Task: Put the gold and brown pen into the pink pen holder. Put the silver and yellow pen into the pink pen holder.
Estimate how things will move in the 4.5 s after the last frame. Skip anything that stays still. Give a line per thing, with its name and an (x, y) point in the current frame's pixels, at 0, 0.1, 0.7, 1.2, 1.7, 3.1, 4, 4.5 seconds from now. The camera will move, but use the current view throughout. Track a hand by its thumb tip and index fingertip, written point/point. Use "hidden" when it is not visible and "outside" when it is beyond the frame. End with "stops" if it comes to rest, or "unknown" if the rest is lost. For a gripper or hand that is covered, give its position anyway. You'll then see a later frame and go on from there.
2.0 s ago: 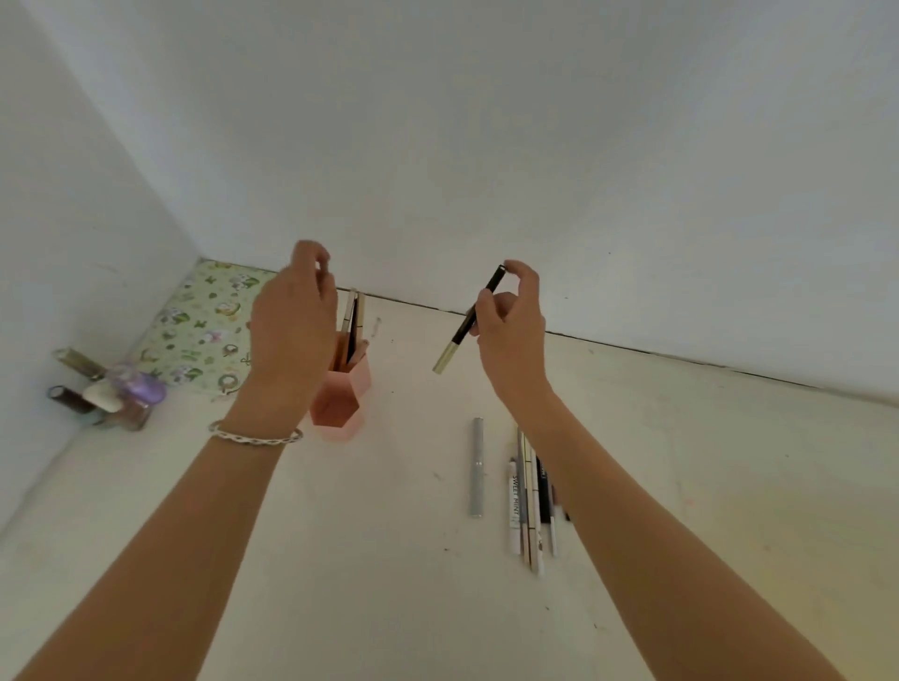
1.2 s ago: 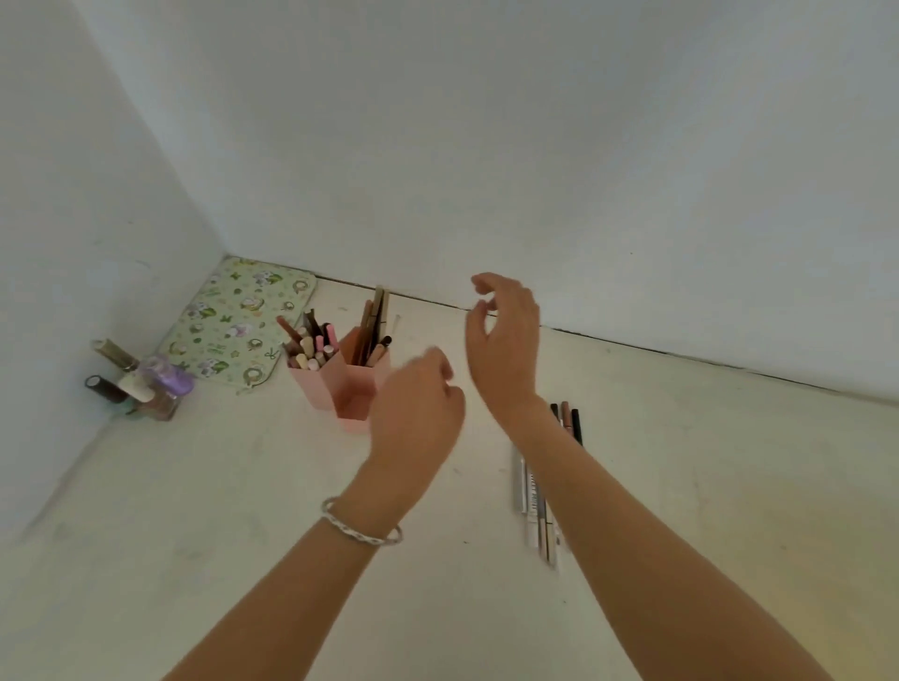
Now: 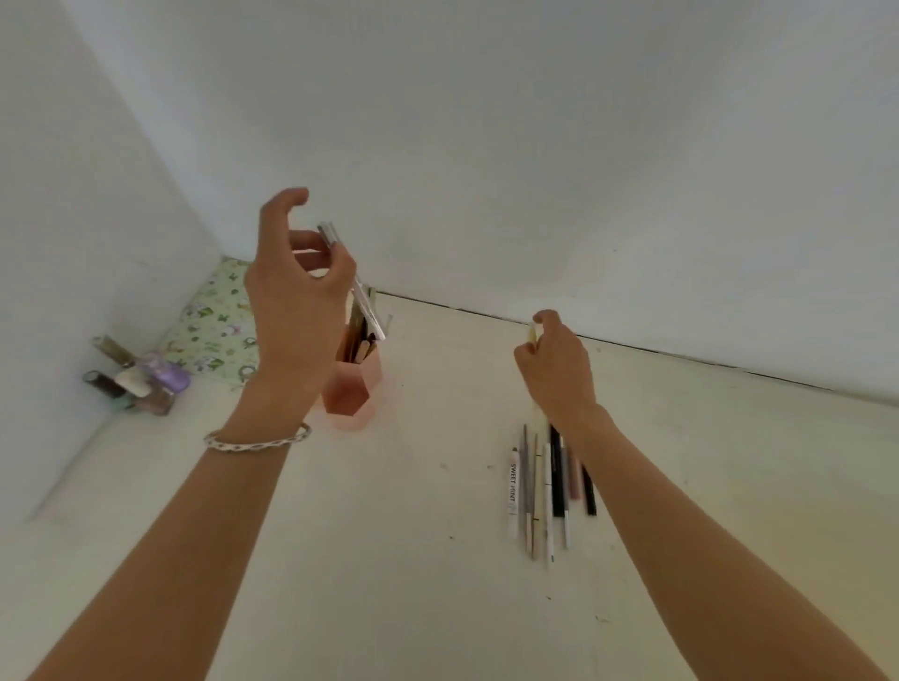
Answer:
silver pen: (353, 282) (326, 283) (342, 354) stops
yellow pen: (532, 337) (525, 334) (364, 305) hidden hidden hidden hidden hidden
short white pen with lettering: (513, 491) (513, 491) (513, 491) (513, 491) (554, 499) hidden hidden hidden
slim black pen: (589, 487) (589, 487) (589, 487) (589, 487) (589, 487) (462, 303) (356, 335) (356, 335)
gray pen with pale cap: (525, 487) (525, 487) (525, 487) (525, 487) (525, 487) (525, 487) (525, 487) (547, 494)
left hand: (338, 240)/(313, 201) (316, 239)/(311, 216) (297, 255)/(304, 227) (494, 416)/(489, 406) (531, 467)/(521, 471) (342, 272)/(336, 258) (513, 392)/(517, 380) (539, 448)/(530, 437)
right hand: (534, 348)/(535, 327) (533, 304)/(537, 273) (383, 291)/(381, 270) (561, 326)/(548, 302) (648, 384)/(629, 368) (468, 298)/(501, 252) (560, 320)/(548, 295) (654, 409)/(638, 388)

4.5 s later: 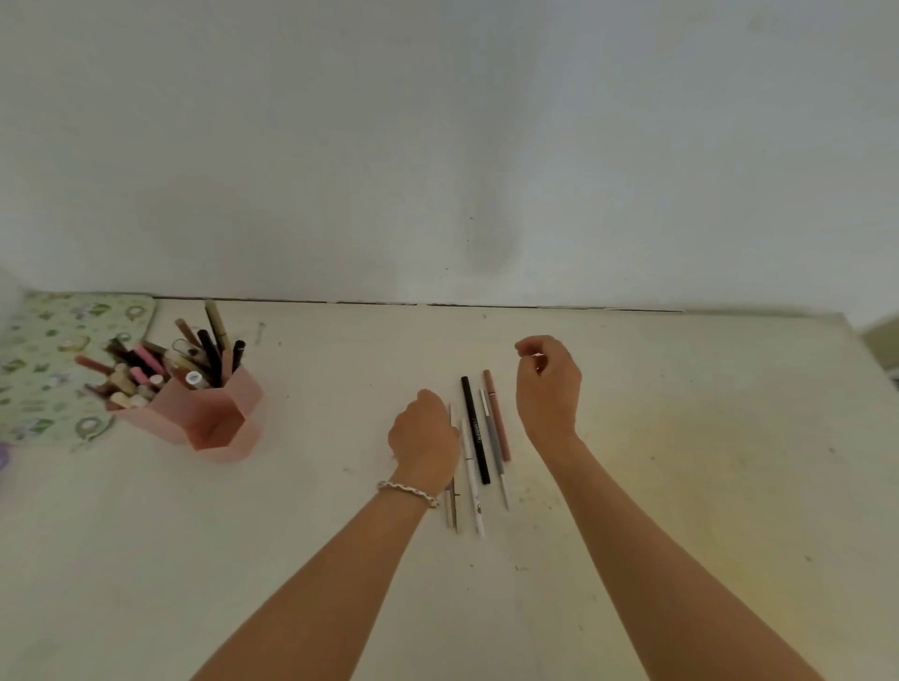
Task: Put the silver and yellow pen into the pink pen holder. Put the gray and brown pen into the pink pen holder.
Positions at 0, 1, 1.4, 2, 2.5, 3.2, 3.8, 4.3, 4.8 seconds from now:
gray pen with pale cap: (449, 470) (152, 271) (188, 288) hidden hidden hidden hidden hidden hidden
brown pen: (497, 416) (488, 432) (310, 287) (165, 277) hidden hidden hidden hidden hidden
thin beige pen: (457, 491) (457, 491) (457, 491) hidden hidden (444, 493) (406, 392) (202, 274) hidden
thin white pen: (472, 477) (472, 477) (472, 477) (472, 477) (472, 477) (472, 477) (472, 477) (387, 356) (235, 284)
left hand: (440, 426)/(430, 416) (154, 246)/(129, 182) (188, 250)/(172, 192) (150, 289)/(156, 284) (212, 284)/(216, 254) (453, 416)/(445, 417) (397, 336)/(396, 351) (176, 210)/(163, 182) (119, 283)/(126, 281)
right hand: (534, 364)/(517, 347) (486, 394)/(482, 379) (366, 265)/(368, 225) (259, 261)/(257, 218) (309, 302)/(298, 274) (521, 364)/(501, 353) (532, 377)/(531, 371) (396, 336)/(391, 313) (287, 251)/(289, 221)

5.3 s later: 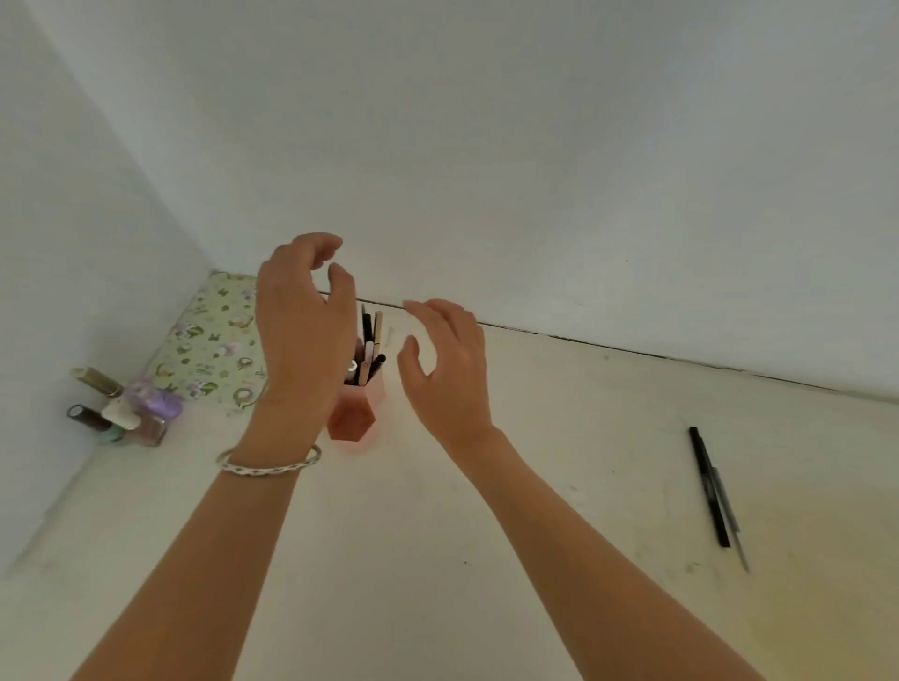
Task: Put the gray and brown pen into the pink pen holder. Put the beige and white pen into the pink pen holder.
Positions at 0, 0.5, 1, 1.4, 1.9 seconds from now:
thick black pen: (708, 486) (708, 486) (835, 513) (820, 461) (639, 349)
thin gray and silver pen: (726, 506) (726, 506) (726, 506) (887, 505) (675, 381)
left hand: (331, 267)/(339, 239) (681, 427)/(706, 407) (694, 436)/(708, 437) (667, 402)/(673, 400) (559, 288)/(567, 277)
right hand: (415, 340)/(408, 309) (791, 426)/(785, 392) (858, 512)/(851, 477) (779, 483)/(794, 460) (635, 370)/(652, 307)

